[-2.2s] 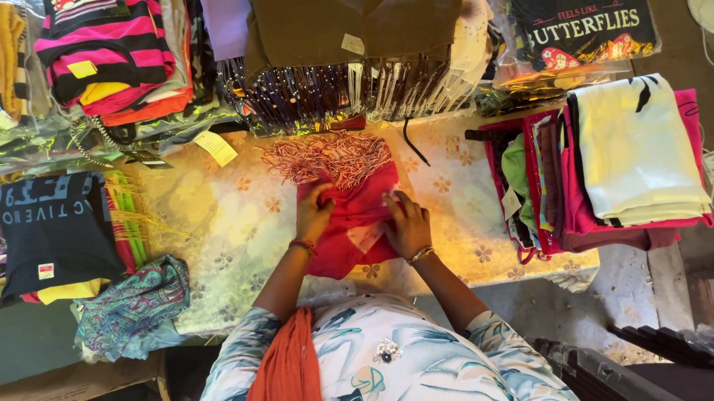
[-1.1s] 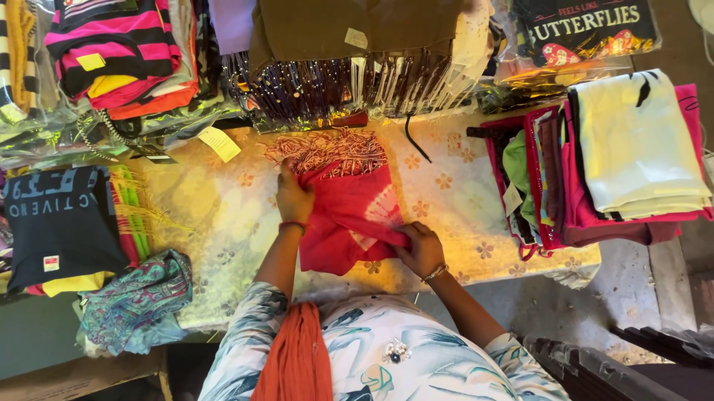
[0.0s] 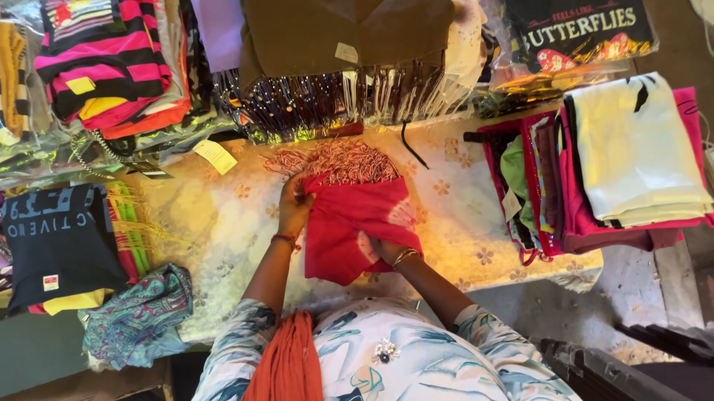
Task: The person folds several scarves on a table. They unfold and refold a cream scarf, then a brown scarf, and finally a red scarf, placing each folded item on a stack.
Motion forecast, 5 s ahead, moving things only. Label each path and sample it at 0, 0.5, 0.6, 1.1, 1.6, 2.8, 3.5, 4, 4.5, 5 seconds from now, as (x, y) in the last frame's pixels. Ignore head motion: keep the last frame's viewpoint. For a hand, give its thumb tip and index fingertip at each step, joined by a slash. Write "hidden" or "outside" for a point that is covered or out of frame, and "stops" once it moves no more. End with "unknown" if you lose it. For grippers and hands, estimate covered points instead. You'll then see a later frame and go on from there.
red fringed scarf: (355, 214) (354, 215) (354, 215) (352, 215) (351, 205) (349, 173) (350, 158) (359, 42) (357, 12) (356, 8)
left hand: (314, 191)/(305, 171) (309, 202)/(302, 176) (302, 220)/(299, 195) (308, 249)/(325, 235) (302, 203)/(303, 210) (290, 160)/(296, 158) (289, 151)/(291, 143) (280, 25)/(280, 21) outside outside
right hand: (369, 230)/(367, 216) (373, 266)/(362, 257) (396, 272)/(382, 260) (414, 254)/(395, 244) (407, 202)/(413, 192) (405, 171)/(411, 128) (410, 148)/(409, 139) (429, 20)/outside outside outside

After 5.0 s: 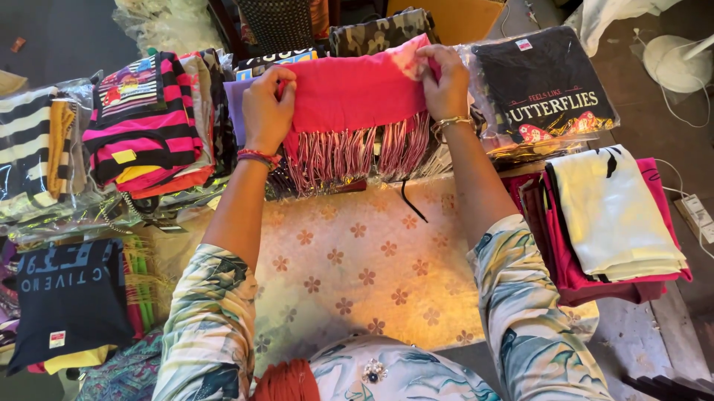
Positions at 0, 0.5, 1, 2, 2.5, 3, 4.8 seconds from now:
dark brown scarf: hidden hidden hidden hidden hidden outside (335, 287)
left hand: (293, 85)/(291, 80) (313, 265)/(306, 239) (233, 355)/(206, 340) unknown
right hand: (420, 67)/(418, 57) (391, 227)/(390, 206) (400, 282)/(403, 258) (390, 321)/(398, 299) (389, 328)/(399, 307) (384, 323)/(393, 299) (408, 263)/(410, 243)

